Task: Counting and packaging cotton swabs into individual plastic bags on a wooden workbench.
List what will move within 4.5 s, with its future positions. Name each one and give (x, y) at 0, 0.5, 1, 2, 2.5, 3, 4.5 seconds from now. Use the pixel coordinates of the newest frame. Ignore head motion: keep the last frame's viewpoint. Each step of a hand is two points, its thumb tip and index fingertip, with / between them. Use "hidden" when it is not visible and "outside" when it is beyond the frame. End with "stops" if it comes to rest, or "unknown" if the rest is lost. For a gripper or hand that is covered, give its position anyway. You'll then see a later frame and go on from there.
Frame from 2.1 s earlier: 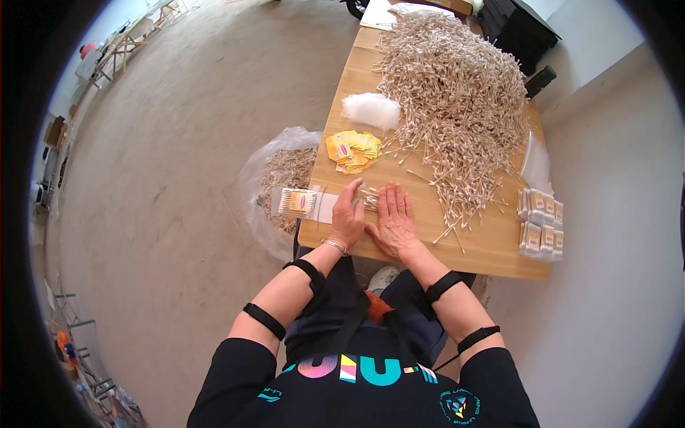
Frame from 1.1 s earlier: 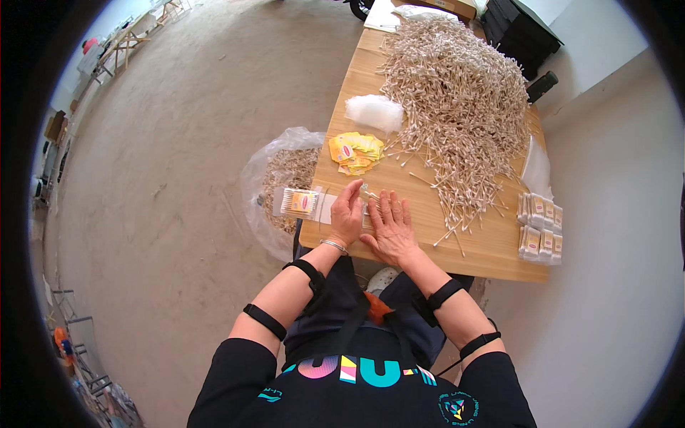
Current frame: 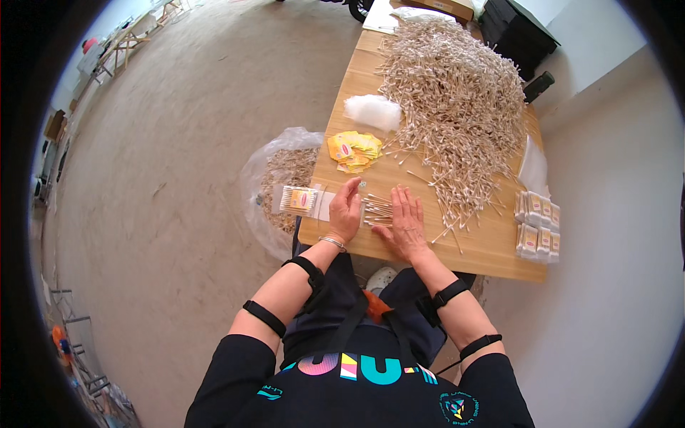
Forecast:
left hand: (357, 196)/(359, 180) (366, 194)/(368, 179) (358, 189)/(364, 178) (353, 189)/(359, 179) (358, 195)/(359, 184) (372, 193)/(370, 190) (327, 161)/(328, 168)
right hand: (376, 226)/(395, 189) (389, 213)/(400, 184) (360, 225)/(382, 187) (384, 205)/(386, 192) (380, 204)/(382, 201) (381, 201)/(384, 200) (379, 192)/(377, 192)

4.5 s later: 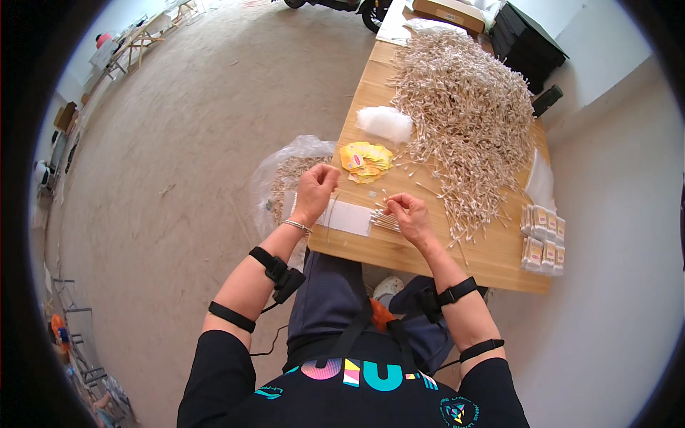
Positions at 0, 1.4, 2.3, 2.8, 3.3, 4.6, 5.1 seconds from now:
small pinch of loose cotton swabs: hidden hidden hidden hidden hidden (451, 223) (391, 206)
left hand: (338, 170)/(339, 177) (313, 175)/(306, 160) (374, 203)/(372, 202) (315, 168)/(313, 165) (368, 202)/(367, 185) (391, 240)/(393, 217) (384, 227)/(378, 197)
right hand: (388, 202)/(386, 202) (390, 207)/(391, 204) (392, 213)/(394, 212) (398, 206)/(398, 204) (393, 218)/(397, 203) (444, 227)/(446, 226) (404, 212)/(403, 208)

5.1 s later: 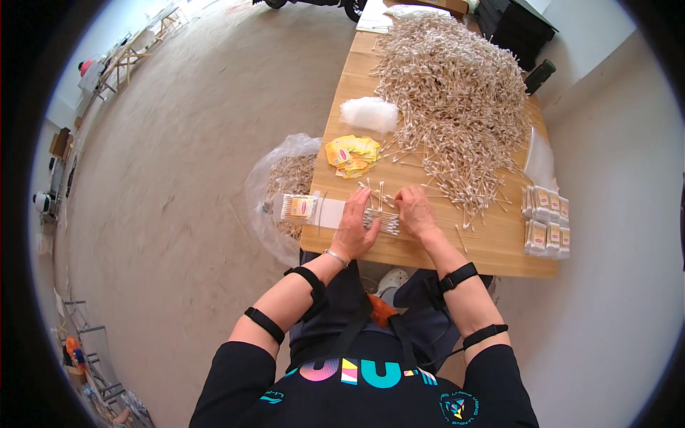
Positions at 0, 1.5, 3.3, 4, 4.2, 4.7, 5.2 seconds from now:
bundle of wooden cotton swabs: (382, 221) (380, 217) (371, 214) (369, 215) stops
left hand: (378, 221)/(369, 190) (369, 218)/(365, 188) (355, 196)/(362, 185) (353, 193)/(363, 185) (350, 192)/(360, 183) (361, 240)/(364, 220) (368, 255)/(367, 225)
right hand: (399, 203)/(398, 199) (389, 206)/(390, 202) (360, 231)/(383, 201) (358, 231)/(382, 200) (356, 236)/(379, 203) (358, 240)/(380, 201) (361, 236)/(378, 201)

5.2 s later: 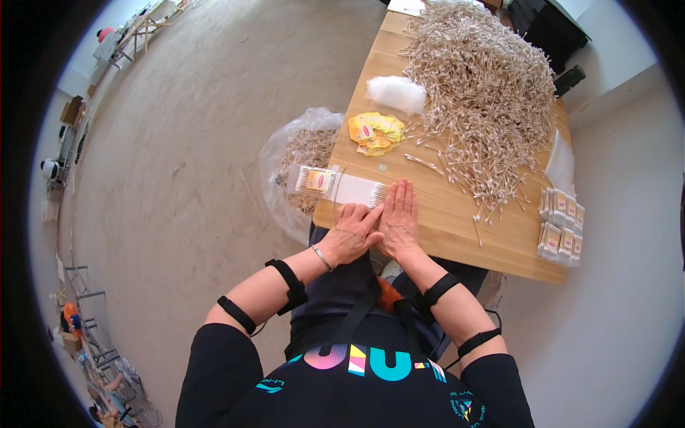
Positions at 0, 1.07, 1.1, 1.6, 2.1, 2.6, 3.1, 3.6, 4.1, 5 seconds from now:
bundle of wooden cotton swabs: (380, 196) (380, 196) (380, 195) (380, 194) (381, 193) (381, 193) (384, 196) (384, 198) (382, 199) (356, 191)

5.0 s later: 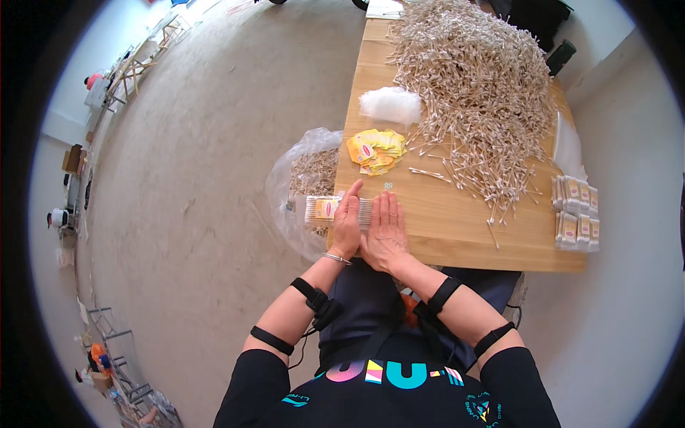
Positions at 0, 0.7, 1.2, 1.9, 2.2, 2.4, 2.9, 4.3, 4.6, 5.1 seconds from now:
bundle of wooden cotton swabs: (366, 212) (361, 214) (363, 216) (348, 214) (349, 213) (348, 212) (349, 211) hidden hidden hidden
left hand: (352, 195)/(360, 182) (350, 196)/(357, 183) (356, 202)/(354, 183) (316, 195)/(328, 189) (316, 194)/(327, 189) (316, 194)/(327, 188) (316, 191)/(329, 184) (324, 204)/(329, 207) (334, 204)/(338, 208) (337, 198)/(335, 194)
right hand: (360, 236)/(380, 198) (356, 240)/(372, 203) (356, 237)/(374, 201) (344, 235)/(363, 198) (339, 235)/(360, 198) (338, 236)/(358, 199) (357, 200)/(365, 178) (335, 202)/(333, 183) (333, 203)/(326, 190) (331, 202)/(328, 187)

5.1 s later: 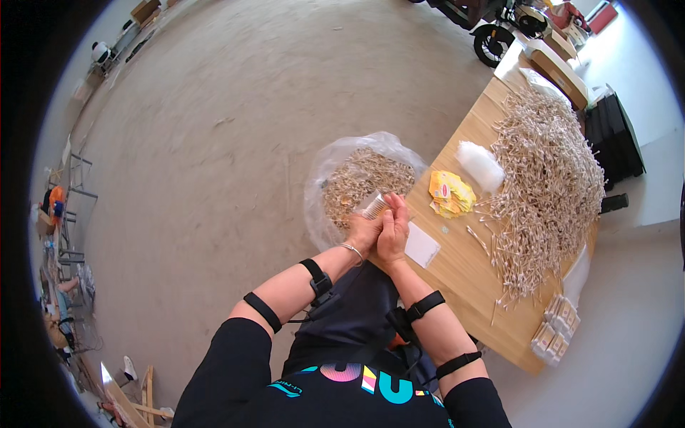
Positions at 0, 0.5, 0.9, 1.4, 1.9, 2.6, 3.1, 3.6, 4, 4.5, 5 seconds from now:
clear plastic swab packet with yellow label: (377, 210) (376, 211) (376, 210) (379, 214) (385, 208) (376, 201) (435, 265) (430, 270) (426, 273) (430, 274) (434, 270)
left hand: (391, 210)/(389, 205) (381, 215)/(382, 220) (383, 212)/(382, 214) (380, 197)/(382, 196) (388, 202)/(383, 212) (374, 182)/(371, 192) (442, 266)/(446, 260) (423, 293)/(432, 287) (431, 286)/(438, 281) (427, 285)/(435, 280) (436, 282)/(445, 278)
right hand: (388, 211)/(391, 196) (389, 210)/(395, 195) (390, 210)/(397, 195) (391, 211)/(400, 195) (387, 210)/(402, 195) (412, 185)/(395, 176) (452, 243)/(447, 245) (416, 284)/(417, 262) (435, 277)/(434, 266) (447, 279)/(451, 278) (445, 271)/(444, 267)

